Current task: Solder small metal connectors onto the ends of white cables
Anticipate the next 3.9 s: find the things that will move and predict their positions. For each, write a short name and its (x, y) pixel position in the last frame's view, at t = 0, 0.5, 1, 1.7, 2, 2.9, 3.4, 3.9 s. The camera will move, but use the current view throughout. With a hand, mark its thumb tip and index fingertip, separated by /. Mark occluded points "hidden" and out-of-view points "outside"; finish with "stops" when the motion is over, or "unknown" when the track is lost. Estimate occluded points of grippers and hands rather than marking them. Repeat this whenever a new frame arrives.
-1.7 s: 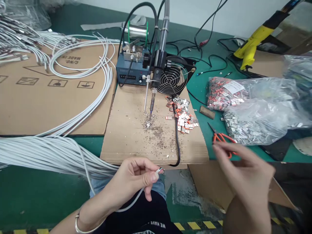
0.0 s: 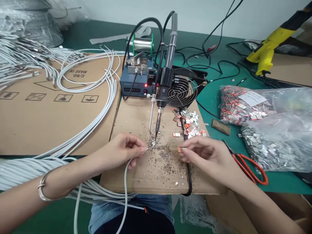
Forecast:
white cable: (126, 182) (131, 172) (132, 168) (132, 168) (133, 168) (134, 172) stops
small metal and orange connector: (180, 150) (158, 141) stops
left hand: (151, 151)/(146, 156) (153, 144)/(154, 150) (153, 142)/(153, 150) (152, 143)/(153, 145) (153, 143)/(154, 144) (153, 144)/(153, 146) stops
right hand: (180, 151)/(180, 150) (156, 142)/(157, 141) (156, 140)/(157, 140) (155, 140)/(157, 139) (156, 140)/(157, 139) (155, 144)/(156, 139) (151, 146)/(154, 142) (151, 146)/(154, 143)

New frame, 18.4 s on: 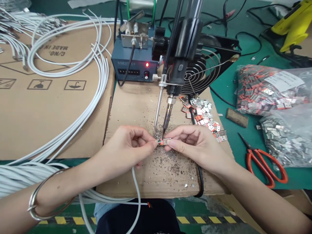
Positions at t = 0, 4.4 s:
white cable: (136, 187) outside
left hand: (159, 146)/(157, 153) (11, 131)/(26, 141)
right hand: (165, 144)/(165, 143) (302, 196)/(281, 200)

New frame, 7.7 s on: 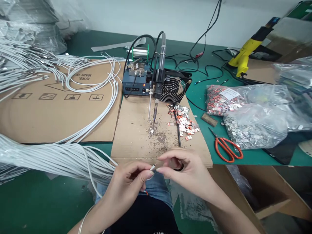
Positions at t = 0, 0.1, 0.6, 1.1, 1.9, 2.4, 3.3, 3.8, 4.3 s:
white cable: (151, 170) (152, 172) (156, 171) (154, 176) (146, 183) (149, 183) (154, 170) (147, 167) (151, 167)
orange-handled scissors: (225, 146) (225, 146) (225, 146) (225, 146) (225, 146) (225, 146) (225, 146) (223, 143) (201, 170)
left hand: (151, 172)/(153, 176) (152, 174)/(155, 179) (162, 175)/(155, 183) (156, 179)/(155, 184) (152, 179)/(149, 194) (154, 180)/(153, 193) (157, 172)/(156, 181) (150, 168)/(148, 167) (150, 169)/(153, 165)
right hand: (158, 169)/(158, 167) (156, 172)/(157, 173) (161, 166)/(163, 172) (156, 177)/(159, 179) (152, 179)/(150, 177) (158, 173)/(154, 179) (156, 169)/(162, 175) (215, 145)/(218, 143) (196, 187)/(189, 162)

